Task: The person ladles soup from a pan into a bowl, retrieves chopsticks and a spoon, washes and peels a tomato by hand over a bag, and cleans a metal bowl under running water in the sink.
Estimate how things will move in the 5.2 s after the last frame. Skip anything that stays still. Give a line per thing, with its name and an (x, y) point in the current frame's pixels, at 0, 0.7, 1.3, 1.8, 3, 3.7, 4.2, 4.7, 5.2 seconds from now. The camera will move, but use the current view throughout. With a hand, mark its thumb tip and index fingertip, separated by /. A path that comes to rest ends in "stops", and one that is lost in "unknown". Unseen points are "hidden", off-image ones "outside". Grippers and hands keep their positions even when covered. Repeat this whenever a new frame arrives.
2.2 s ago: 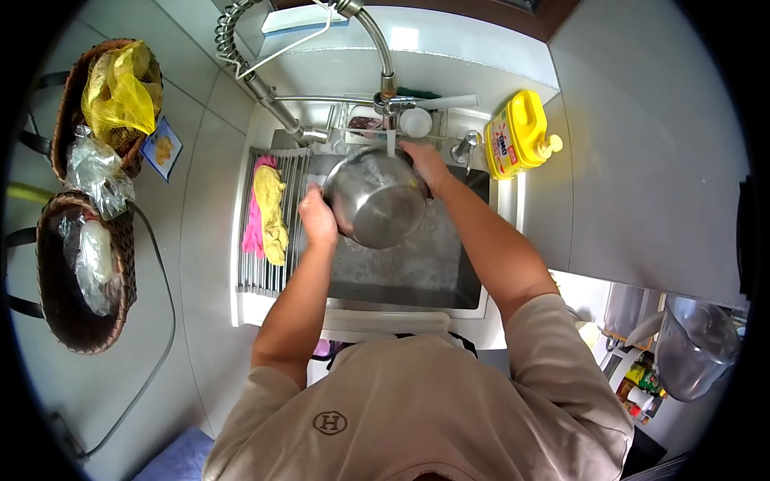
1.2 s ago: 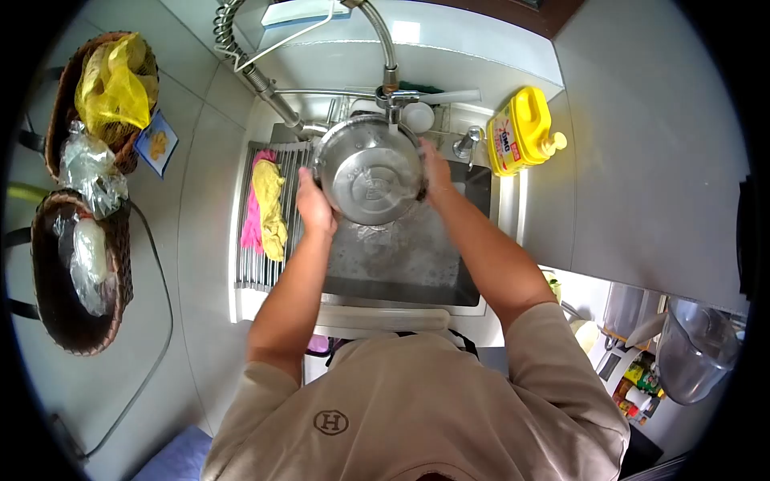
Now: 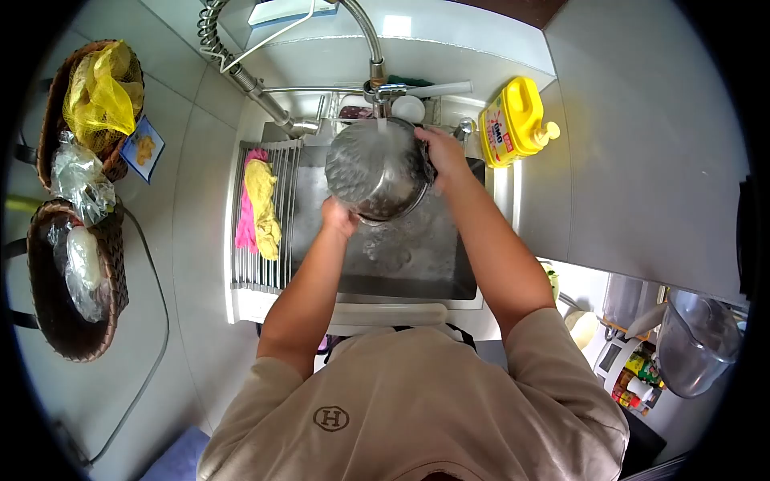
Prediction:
stainless steel bowl: (378, 170) (371, 166) (367, 179) (367, 181) (376, 182) (388, 191) (355, 173) (367, 177) (360, 181)
dark scouring pad: (426, 162) (425, 157) (427, 200) (411, 162) (396, 162) (377, 176) (376, 203) (358, 223) (366, 212)
left hand: (347, 185)/(354, 182) (334, 186)/(341, 185) (385, 229)/(375, 205) (338, 199)/(356, 198) (352, 203)/(353, 199) (353, 204)/(360, 204) (326, 190)/(331, 191) (343, 202)/(356, 200) (330, 199)/(340, 203)
right hand: (418, 126)/(414, 127) (415, 142)/(413, 131) (412, 179)/(413, 161) (398, 165)/(404, 143) (397, 186)/(399, 180) (385, 189)/(378, 184) (383, 216)/(380, 207) (367, 223)/(363, 218) (382, 229)/(386, 215)

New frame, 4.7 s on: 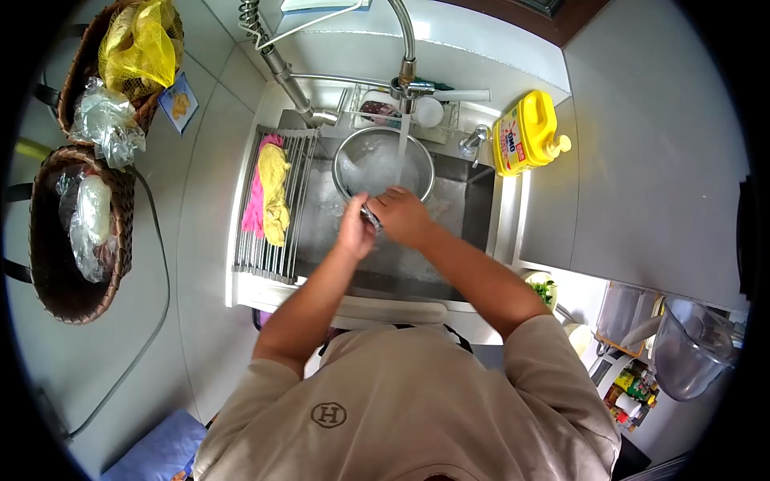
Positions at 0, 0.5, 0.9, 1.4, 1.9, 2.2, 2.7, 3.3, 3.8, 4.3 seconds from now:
stainless steel bowl: (383, 172) (376, 174) (396, 184) (384, 183) (375, 172) (384, 172) (379, 190) (378, 195) (395, 174) (390, 163)
dark scouring pad: (371, 215) (379, 205) (369, 190) (374, 176) (429, 206) (429, 196) (429, 173) (430, 229) (433, 221) (421, 210)
left hand: (357, 194)/(369, 193) (344, 190)/(353, 195) (359, 192)/(377, 194) (353, 196)/(369, 199) (348, 198)/(349, 185) (371, 199)/(379, 199) (348, 184)/(360, 179) (322, 190)/(322, 182) (308, 195)/(311, 188) (324, 190)/(340, 194)
right hand: (380, 216)/(376, 211) (394, 223)/(398, 210) (369, 182)/(368, 179) (371, 183)/(366, 164) (411, 187)/(418, 191) (420, 179)/(439, 151) (430, 196)/(415, 169) (420, 207)/(426, 205) (425, 201)/(423, 208) (419, 171)/(411, 179)

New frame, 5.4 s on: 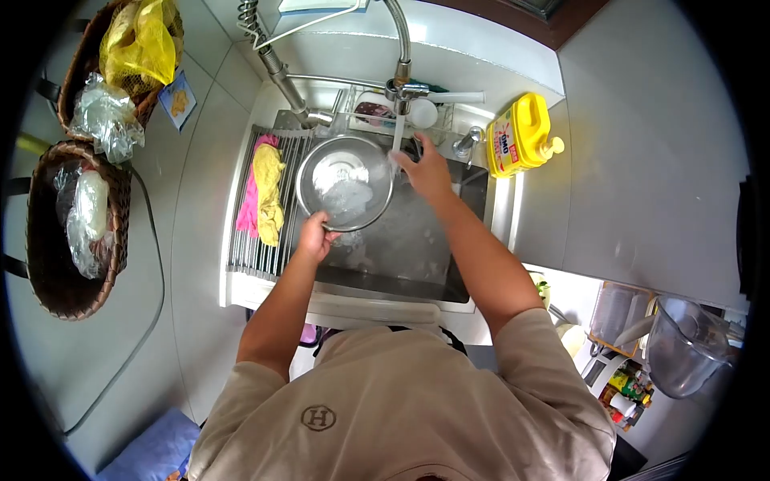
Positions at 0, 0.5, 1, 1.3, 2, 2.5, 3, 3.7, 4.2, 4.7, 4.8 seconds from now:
stainless steel bowl: (345, 183) (363, 187) (372, 180) (374, 187) (367, 187) (372, 195) (359, 186) (349, 199) (406, 214) (394, 194) (392, 193)
dark scouring pad: (410, 150) (414, 132) hidden hidden hidden hidden hidden hidden hidden hidden hidden
left hand: (326, 214)/(333, 210) (338, 213)/(345, 213) (339, 195)/(346, 201) (315, 186)/(327, 189) (296, 200)/(309, 200) (285, 214)/(298, 211) (327, 204)/(318, 201) (326, 218)/(319, 192) (374, 221)/(382, 190) (337, 165)/(336, 139) (335, 153)/(339, 127)
right hand: (391, 158)/(414, 137) (405, 116)/(408, 110) (411, 177)/(415, 176) (412, 196)/(414, 196) (394, 208)/(405, 171) (406, 207)/(388, 178) (386, 211)/(385, 212) (416, 200)/(417, 198) (428, 211)/(437, 192) (423, 204)/(425, 205) (421, 205)/(423, 207)

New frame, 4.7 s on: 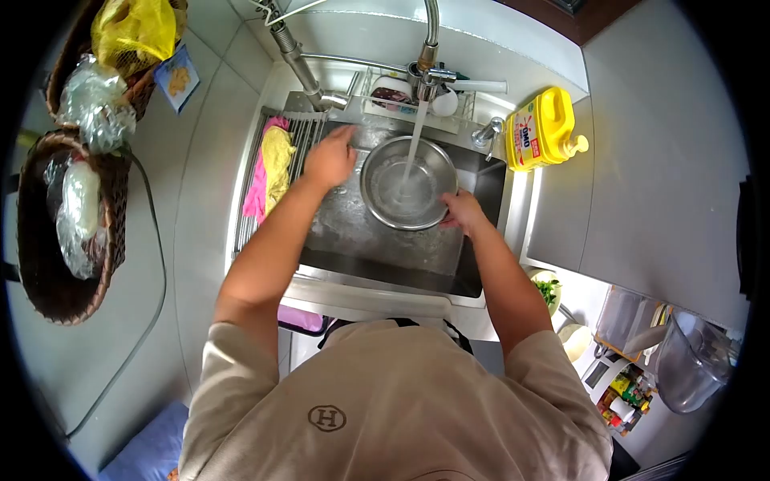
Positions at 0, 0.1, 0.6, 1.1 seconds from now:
stainless steel bowl: (409, 183) (407, 182) (437, 169) (421, 192)
left hand: (352, 150)/(351, 123) (350, 137)/(355, 111) (368, 151)/(380, 174) (367, 196)/(388, 203)
right hand: (440, 195)/(441, 195) (438, 195)/(439, 197) (474, 203)/(481, 168) (447, 213)/(472, 180)

